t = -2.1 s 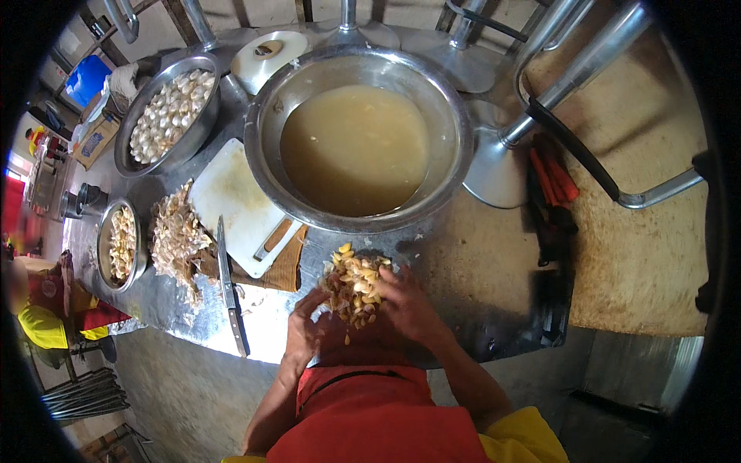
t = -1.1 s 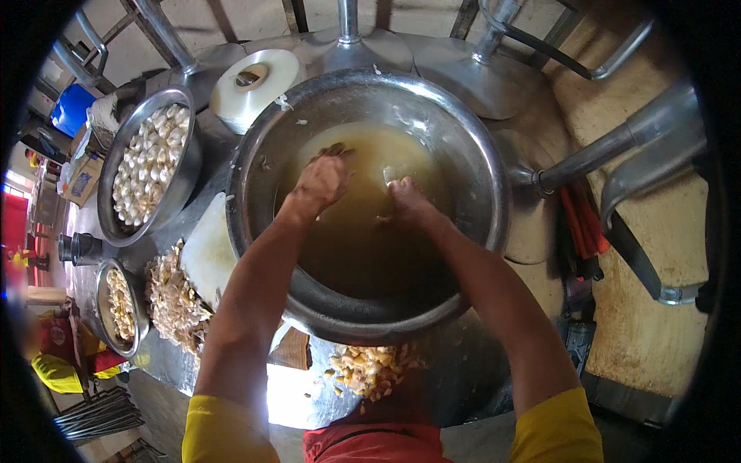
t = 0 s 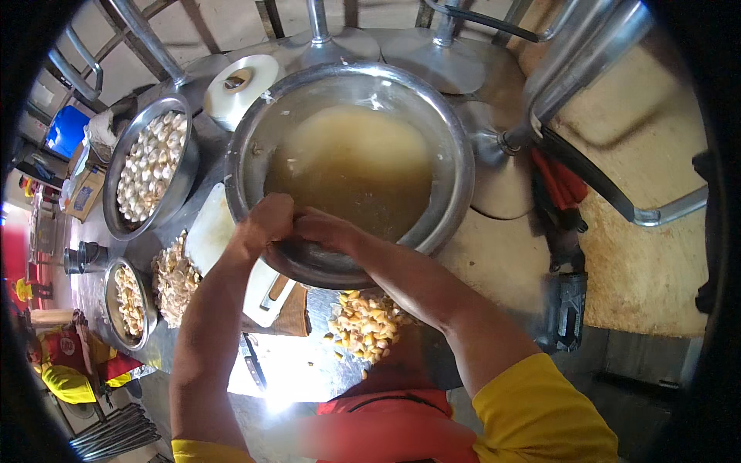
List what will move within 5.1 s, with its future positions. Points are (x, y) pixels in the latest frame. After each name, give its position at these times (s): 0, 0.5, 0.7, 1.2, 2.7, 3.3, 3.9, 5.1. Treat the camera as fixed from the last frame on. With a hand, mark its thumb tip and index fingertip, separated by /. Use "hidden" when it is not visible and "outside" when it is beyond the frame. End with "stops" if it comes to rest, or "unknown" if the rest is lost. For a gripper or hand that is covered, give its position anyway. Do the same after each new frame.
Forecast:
handful of garlic cloves: hidden hidden (324, 277) (344, 321) hidden hidden hidden hidden
left hand: (289, 222)/(292, 217) (247, 255)/(256, 247) (308, 292)/(323, 283) (326, 305)/(349, 289) (357, 149)/(356, 132) (347, 191)/(346, 179) (353, 255)/(352, 249) (298, 197)/(296, 219)
right hand: (287, 228)/(279, 228) (289, 246)/(288, 240) (315, 264)/(313, 265) (386, 291)/(355, 274) (372, 146)/(370, 138) (378, 201)/(374, 186) (361, 241)/(360, 242) (367, 162)/(387, 130)

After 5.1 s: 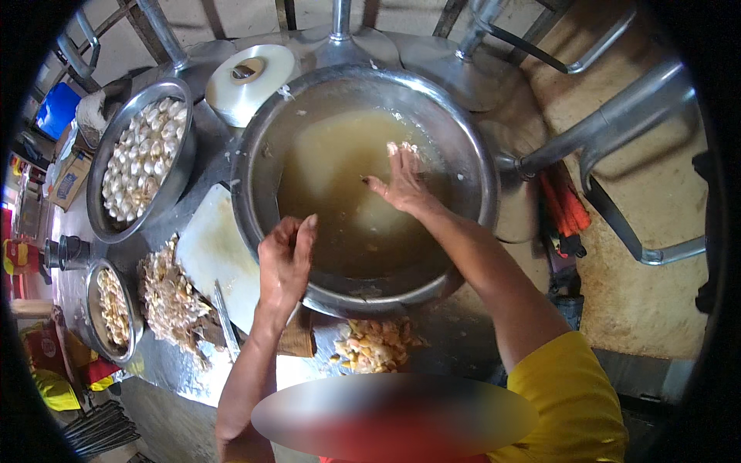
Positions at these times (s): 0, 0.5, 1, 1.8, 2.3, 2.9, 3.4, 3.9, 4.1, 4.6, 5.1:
handful of garlic cloves: hidden hidden hidden (366, 238) (291, 230) (286, 226) (287, 231) (287, 227) (287, 230) hidden hidden
left hand: (317, 221)/(313, 245) (303, 223)/(306, 247) (293, 213)/(300, 241) (386, 224)/(383, 223) (281, 188)/(296, 195) (268, 190)/(285, 193) (273, 193)/(286, 197) (272, 196)/(285, 198) (273, 194)/(286, 197) (328, 213)/(334, 211) (336, 227)/(341, 215)
right hand: (378, 178)/(400, 145) (310, 173)/(314, 147) (358, 245)/(352, 237) (405, 199)/(375, 217) (390, 223)/(415, 176) (312, 198)/(311, 183) (366, 218)/(352, 209) (337, 170)/(339, 161) (382, 174)/(377, 161) (385, 274)/(375, 267) (391, 228)/(373, 213)

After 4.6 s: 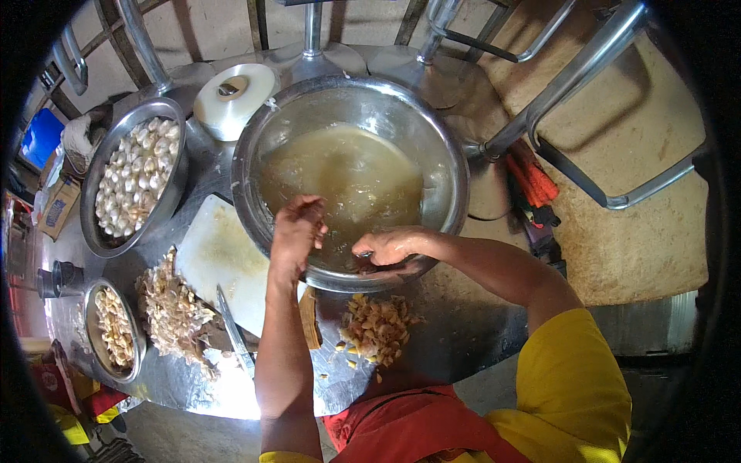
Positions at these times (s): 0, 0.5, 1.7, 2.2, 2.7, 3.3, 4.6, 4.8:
left hand: (321, 205)/(326, 204) (329, 217)/(332, 206) (343, 198)/(345, 193) (345, 208)/(348, 199) (277, 190)/(288, 185) (274, 193)/(284, 188) (284, 191)/(289, 186) (290, 190)/(295, 186)
right hand: (377, 260)/(366, 256) (377, 212)/(359, 203) (386, 264)/(378, 256) (354, 197)/(343, 193) (351, 163)/(362, 135) (293, 213)/(290, 205) (346, 207)/(346, 194) (364, 241)/(364, 242)

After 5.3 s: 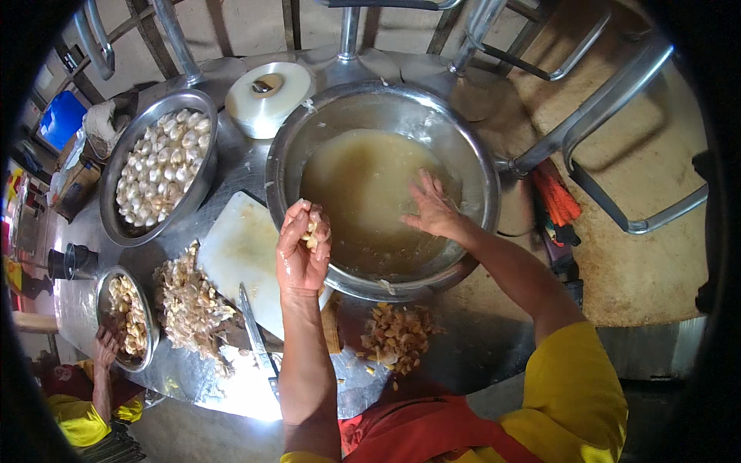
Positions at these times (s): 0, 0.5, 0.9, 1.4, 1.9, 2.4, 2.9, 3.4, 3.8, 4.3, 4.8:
handful of garlic cloves: (311, 233) (316, 239) (322, 233) (324, 230) (346, 243) hidden hidden hidden hidden hidden hidden
left hand: (304, 214)/(310, 203) (305, 219)/(310, 210) (310, 215)/(317, 205) (315, 208)/(319, 199) (354, 230)/(356, 221) (391, 339)/(394, 327) (368, 304)/(388, 283) (206, 318)/(200, 302) (230, 335)/(213, 317) (283, 235)/(279, 229) (352, 211)/(356, 194)
right hand: (410, 219)/(414, 190) (347, 167)/(361, 149) (319, 199)/(322, 179) (393, 244)/(389, 241) (411, 257)/(406, 255) (408, 258)/(406, 248) (417, 233)/(407, 226) (429, 161)/(425, 151) (335, 166)/(338, 153) (358, 211)/(359, 207) (378, 227)/(369, 220)

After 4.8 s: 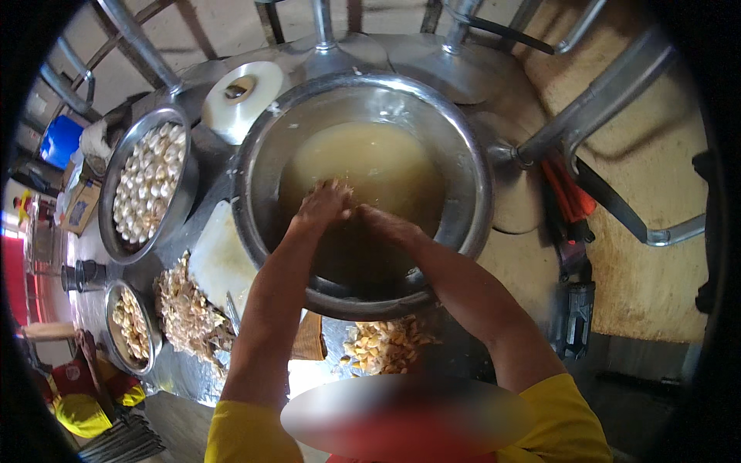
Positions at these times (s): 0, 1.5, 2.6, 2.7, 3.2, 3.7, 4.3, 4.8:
small handful of garlic cloves: hidden hidden (413, 244) (404, 259) (424, 241) (442, 223) (446, 232) (449, 240)
left hand: (338, 210)/(342, 192) (383, 174)/(375, 159) (343, 226)/(343, 211) (359, 244)/(367, 225) (369, 260)/(368, 247) (366, 202)/(369, 194) (340, 310)/(329, 289) (277, 361)/(271, 351)
right hand: (363, 227)/(354, 219) (433, 210)/(431, 195) (409, 215)/(394, 223) (400, 229)/(382, 242) (415, 240)/(411, 233) (466, 194)/(430, 197) (419, 200)/(415, 190) (441, 220)/(438, 210)

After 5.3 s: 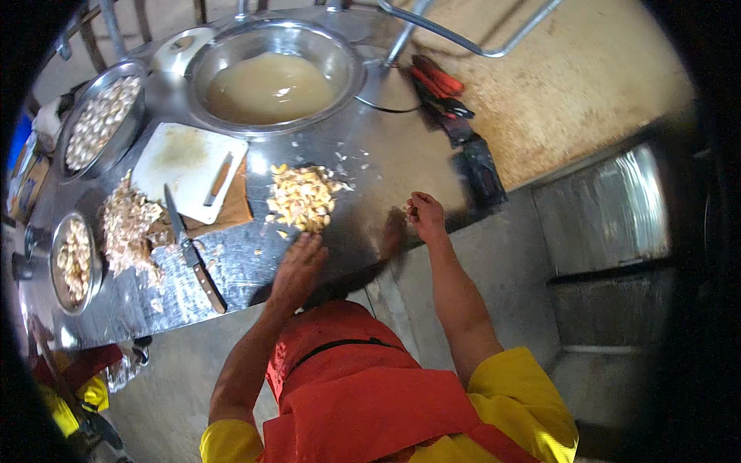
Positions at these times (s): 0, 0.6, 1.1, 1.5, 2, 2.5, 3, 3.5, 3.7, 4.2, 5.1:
kitchen knife with wooden handle: (186, 248) (186, 248) (186, 248) (186, 248) (186, 248) (186, 248) (186, 248) (186, 248) (186, 248) (186, 248) (174, 199)
small handful of garlic cloves: (411, 211) hidden hidden hidden hidden hidden hidden hidden hidden hidden (359, 200)
left hand: (309, 264)/(316, 252) (383, 240)/(377, 215) (371, 167)/(350, 147) (385, 145)/(364, 131) (354, 183)/(341, 170) (370, 178)/(355, 162) (408, 212)/(406, 199) (304, 268)/(306, 251) (267, 260)/(264, 245) (153, 198)/(150, 193) (189, 213)/(179, 206)
right hand: (413, 193)/(412, 193) (440, 197)/(439, 195) (438, 203)/(436, 201) (438, 206)/(436, 203) (438, 202)/(435, 199) (437, 200)/(436, 196) (439, 199)/(437, 196) (436, 197)/(435, 195) (440, 196)/(439, 193) (431, 189)/(429, 186) (350, 187)/(347, 183)

